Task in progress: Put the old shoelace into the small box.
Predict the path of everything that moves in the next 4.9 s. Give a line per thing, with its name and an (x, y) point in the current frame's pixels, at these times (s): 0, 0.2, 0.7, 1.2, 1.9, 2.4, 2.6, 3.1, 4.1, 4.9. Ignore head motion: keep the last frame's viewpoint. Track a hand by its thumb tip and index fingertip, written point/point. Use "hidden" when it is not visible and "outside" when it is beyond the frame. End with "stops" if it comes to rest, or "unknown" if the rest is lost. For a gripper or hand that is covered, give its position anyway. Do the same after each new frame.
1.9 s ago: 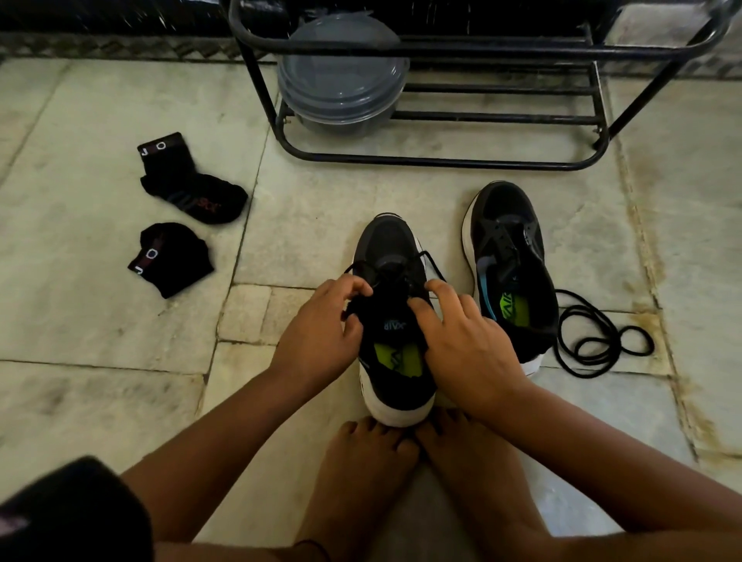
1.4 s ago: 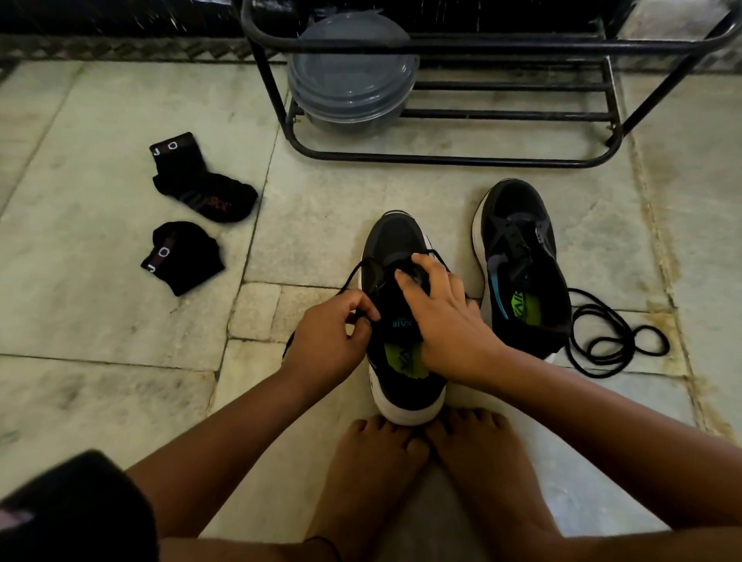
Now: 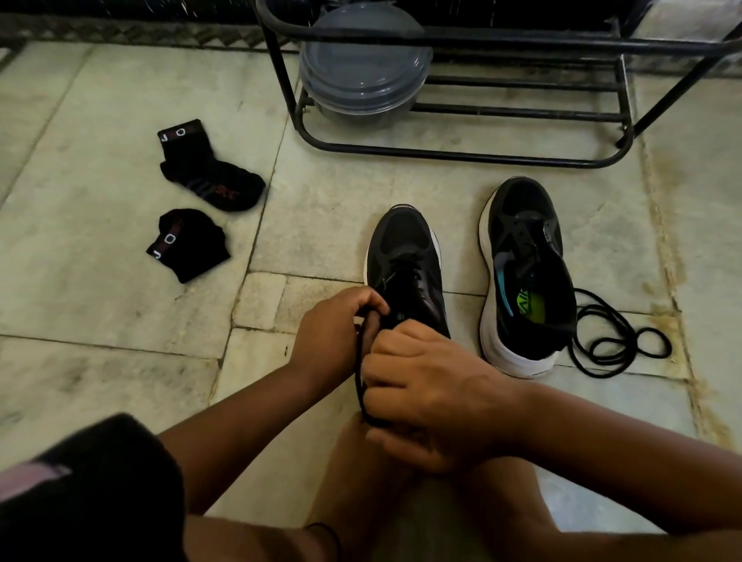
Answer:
black sneaker with white sole: (405, 290) (408, 295) (405, 311) (408, 313) (420, 304) (422, 306) (423, 306) (426, 304) (425, 305) (418, 308)
black shoelace: (364, 377) (377, 446) (441, 402) (445, 411) (453, 314) (470, 235) (477, 223) (474, 262) (436, 280) (431, 264)
left hand: (377, 310)/(389, 311) (377, 309)/(391, 310) (378, 308)/(381, 298) (390, 310)/(401, 300) (424, 365)/(402, 307) (428, 360)/(406, 303) (429, 361)/(406, 302) (432, 345)/(421, 282) (423, 267)/(424, 271) (418, 236)/(410, 251)
right hand: (364, 422)/(377, 407) (360, 451)/(366, 423) (418, 309)/(408, 256) (420, 305)/(410, 273) (436, 280)/(444, 270) (521, 171)/(518, 180) (533, 158)/(523, 181) (469, 214)/(476, 203) (422, 328)/(431, 339) (440, 332)/(421, 326)

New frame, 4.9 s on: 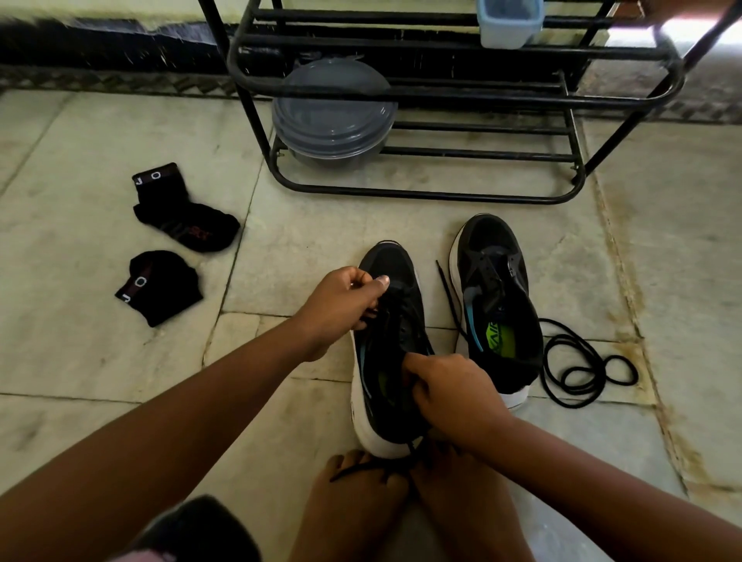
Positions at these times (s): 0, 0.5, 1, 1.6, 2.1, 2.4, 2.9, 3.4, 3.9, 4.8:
black sneaker with white sole: (390, 345) (386, 346) (389, 345) (388, 346) (385, 346) (387, 341) (384, 346) (382, 346) (382, 351) (379, 331)
black shoelace: (394, 307) (379, 304) (367, 295) (365, 293) (359, 273) (373, 294) (373, 294) (373, 294) (347, 298) (344, 316)
left hand: (386, 275)/(379, 289) (367, 292)/(363, 292) (343, 277)/(357, 285) (373, 314)/(367, 300) (332, 252)/(333, 243) (398, 334)/(377, 282) (347, 333)/(363, 313) (353, 333)/(370, 314) stops
right hand: (412, 369)/(394, 363) (410, 368)/(395, 369) (411, 369)/(397, 370) (408, 371)/(401, 374) (404, 377)/(395, 360) (414, 383)/(408, 359) (419, 391)/(417, 336) (394, 360)/(391, 288) (368, 312)/(380, 296) (353, 409)/(360, 403)

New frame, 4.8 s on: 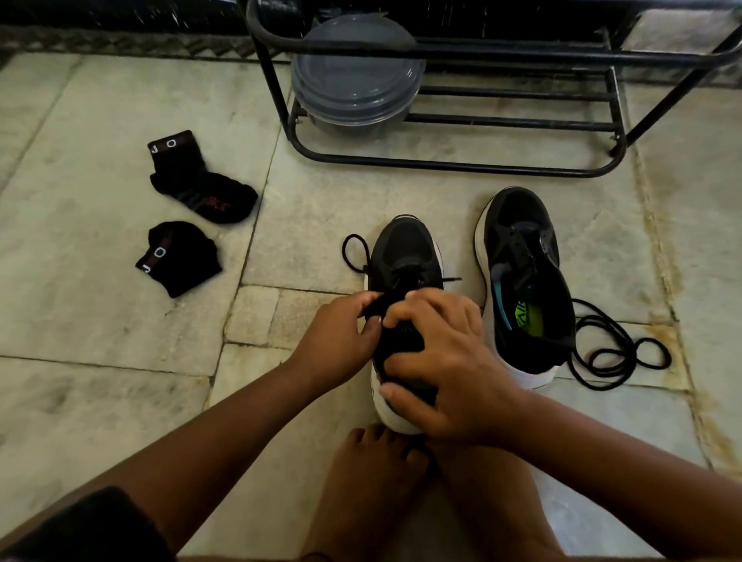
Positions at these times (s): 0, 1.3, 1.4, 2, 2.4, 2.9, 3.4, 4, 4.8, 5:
black sneaker with white sole: (403, 307) (406, 325) stops
black shoelace: (400, 284) (389, 283) (394, 281) (400, 281) (402, 281) (411, 281) (457, 246) (456, 248) (455, 231) (449, 227)
right hand: (380, 384)/(386, 379) (410, 303)/(393, 270) (408, 304)/(409, 255) (401, 328)/(406, 268) (403, 324)/(404, 263) (406, 328)/(410, 283) (528, 181)/(525, 207) (478, 236)/(473, 244) (468, 260)/(478, 226) (407, 311)/(437, 306)

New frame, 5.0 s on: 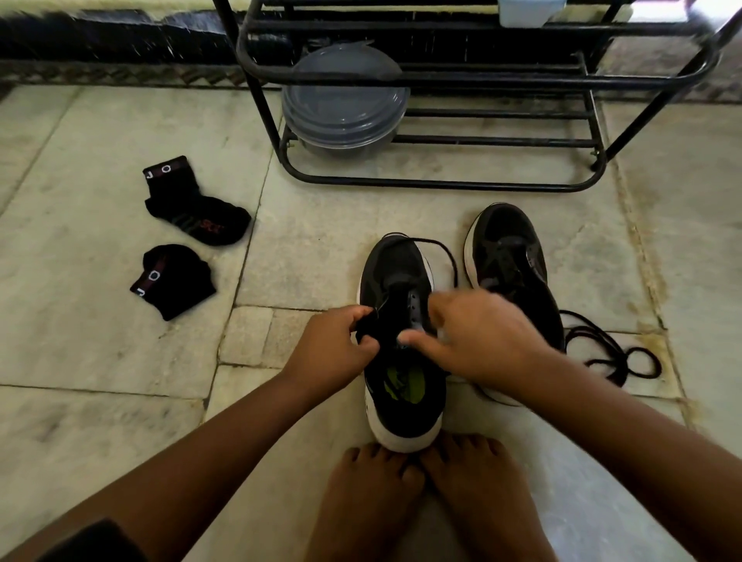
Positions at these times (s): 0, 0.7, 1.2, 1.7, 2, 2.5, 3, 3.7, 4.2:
black shoelace: (435, 246) (413, 277) (389, 262) (384, 288) (380, 266) (383, 287) (372, 273) (381, 279) (375, 281)
left hand: (371, 333)/(387, 306) (397, 298)/(392, 298) (355, 223)/(360, 268) (372, 292)/(372, 289) (346, 253)/(367, 270) (370, 306)/(368, 304) (344, 266)/(361, 267) (384, 311)/(384, 306) (367, 320)/(374, 327)
right hand: (397, 329)/(427, 322) (409, 374)/(443, 389) (432, 350)/(461, 373) (431, 348)/(460, 372) (430, 349)/(460, 373) (425, 351)/(456, 373) (425, 351)/(452, 374) (416, 345)/(402, 296) (415, 336)/(395, 282)

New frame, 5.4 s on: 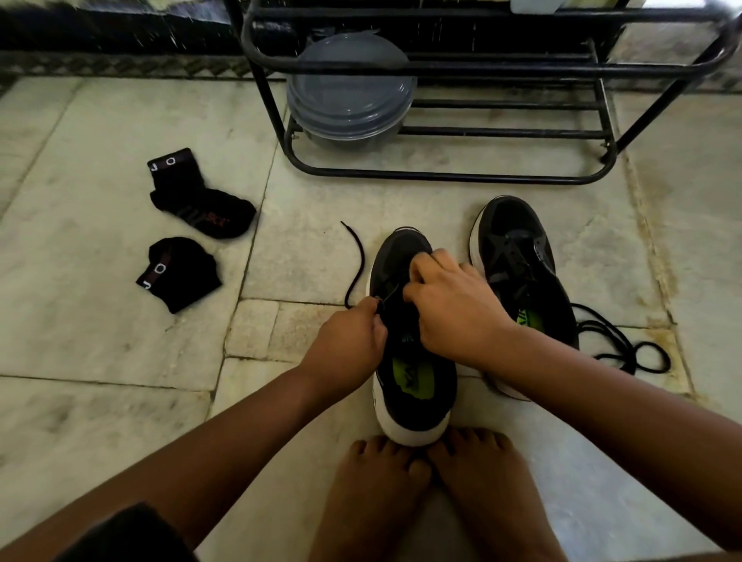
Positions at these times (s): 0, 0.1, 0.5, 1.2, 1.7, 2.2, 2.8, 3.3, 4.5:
black sneaker with white sole: (406, 336) (405, 336) (404, 337) (406, 337) (405, 330) (406, 319) (406, 336) stops
black shoelace: (388, 290) (389, 290) (393, 287) (397, 284) (413, 277) (413, 279) (398, 283) (404, 280) (387, 328)
left hand: (377, 310)/(383, 314) (380, 309)/(385, 313) (378, 311)/(379, 315) (377, 308)/(380, 308) (378, 314)/(380, 302) (420, 507)/(412, 516) (377, 312)/(380, 312) (377, 314)/(379, 311) (376, 315)/(376, 300)
right hand: (412, 312)/(401, 292) (405, 301)/(406, 294) (396, 301)/(399, 293) (401, 296)/(406, 288) (387, 371)/(397, 373) (359, 363)/(376, 370) (395, 299)/(402, 286) (391, 331)/(394, 335) (389, 352)/(395, 370)

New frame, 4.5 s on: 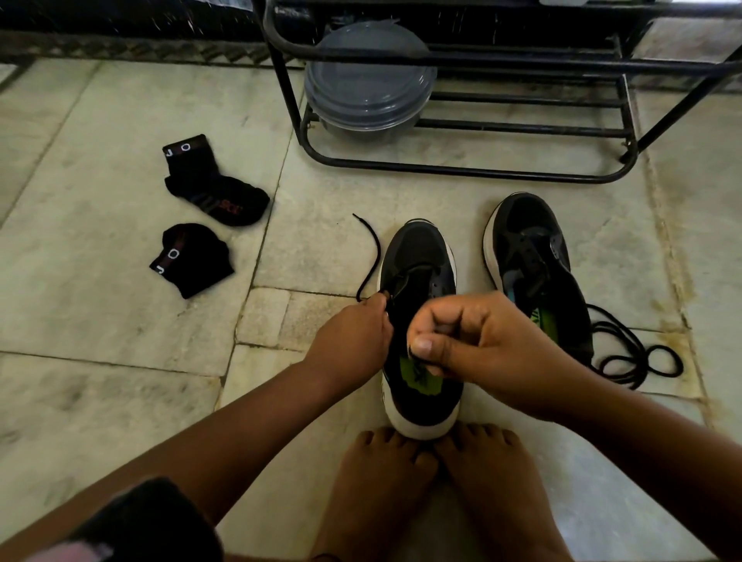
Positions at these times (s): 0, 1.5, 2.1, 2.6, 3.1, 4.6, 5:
black shoelace: (406, 319) (413, 304) (433, 265) (461, 304) (457, 293) (468, 312) (486, 317)
left hand: (389, 307)/(389, 292) (386, 306)/(388, 299) (386, 306)/(385, 297) (386, 305)/(385, 296) (386, 306)/(387, 295) (372, 309)/(370, 302) (366, 299)/(372, 308)
right hand: (406, 344)/(413, 361) (415, 331)/(425, 335) (461, 245)/(450, 265) (470, 259)/(472, 274) (458, 298)/(456, 302) (447, 363)/(455, 379) (440, 372)/(491, 401)

